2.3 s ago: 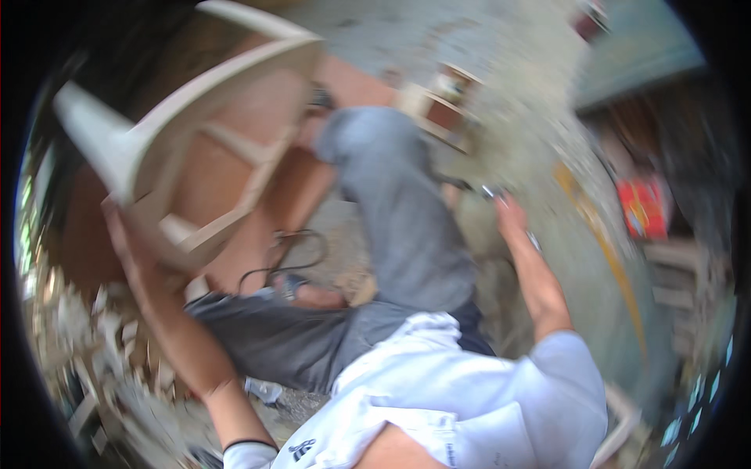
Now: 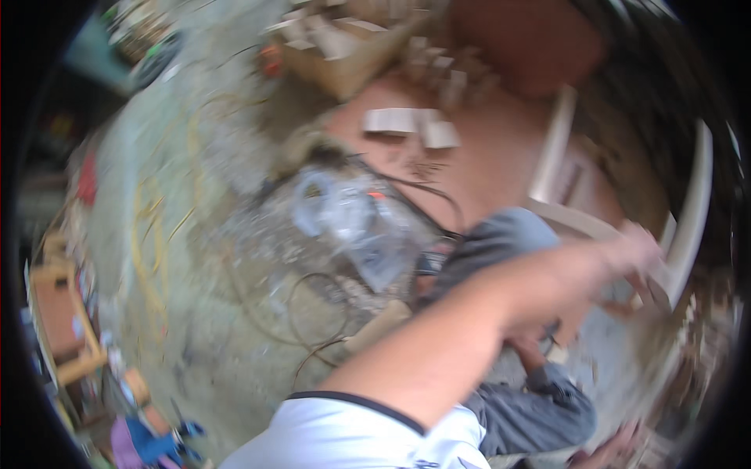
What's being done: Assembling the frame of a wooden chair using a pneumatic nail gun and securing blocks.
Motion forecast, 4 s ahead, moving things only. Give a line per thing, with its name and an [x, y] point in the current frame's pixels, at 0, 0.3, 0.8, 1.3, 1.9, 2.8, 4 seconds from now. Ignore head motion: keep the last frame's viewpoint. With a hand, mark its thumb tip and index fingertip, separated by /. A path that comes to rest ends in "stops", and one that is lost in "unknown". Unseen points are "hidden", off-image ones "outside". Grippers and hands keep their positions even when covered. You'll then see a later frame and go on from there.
light wooden chair frame: [628, 223] [622, 258] [618, 263] [589, 244] [626, 264] [657, 240] [643, 229]
left hand: [633, 291]/[643, 267] [629, 279]/[640, 253] [573, 238]/[588, 214] [531, 206]/[539, 192] [617, 190]/[626, 166] [712, 137]/[705, 112] [605, 141]/[601, 139]
right hand: [629, 379]/[637, 377] [659, 343]/[667, 339] [643, 317]/[644, 323] [637, 297]/[627, 295] [640, 327]/[622, 317] [659, 340]/[660, 340] [653, 303]/[650, 309]

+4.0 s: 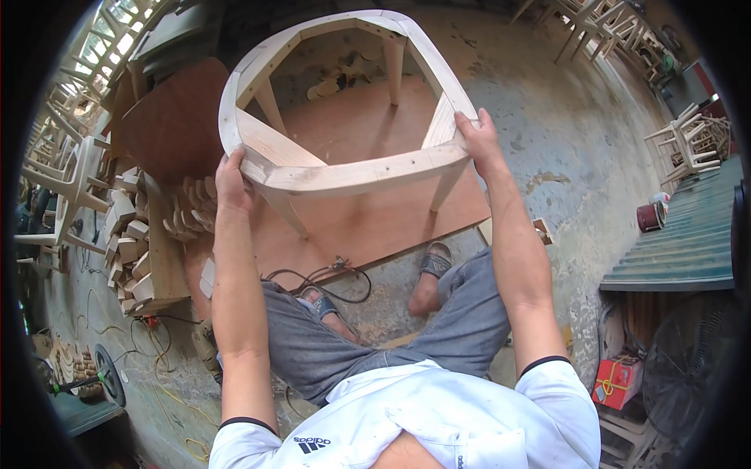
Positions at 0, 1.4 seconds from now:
left hand: [238, 145]/[245, 138] [281, 397]/[280, 395]
right hand: [456, 112]/[476, 109] [454, 152]/[436, 150]

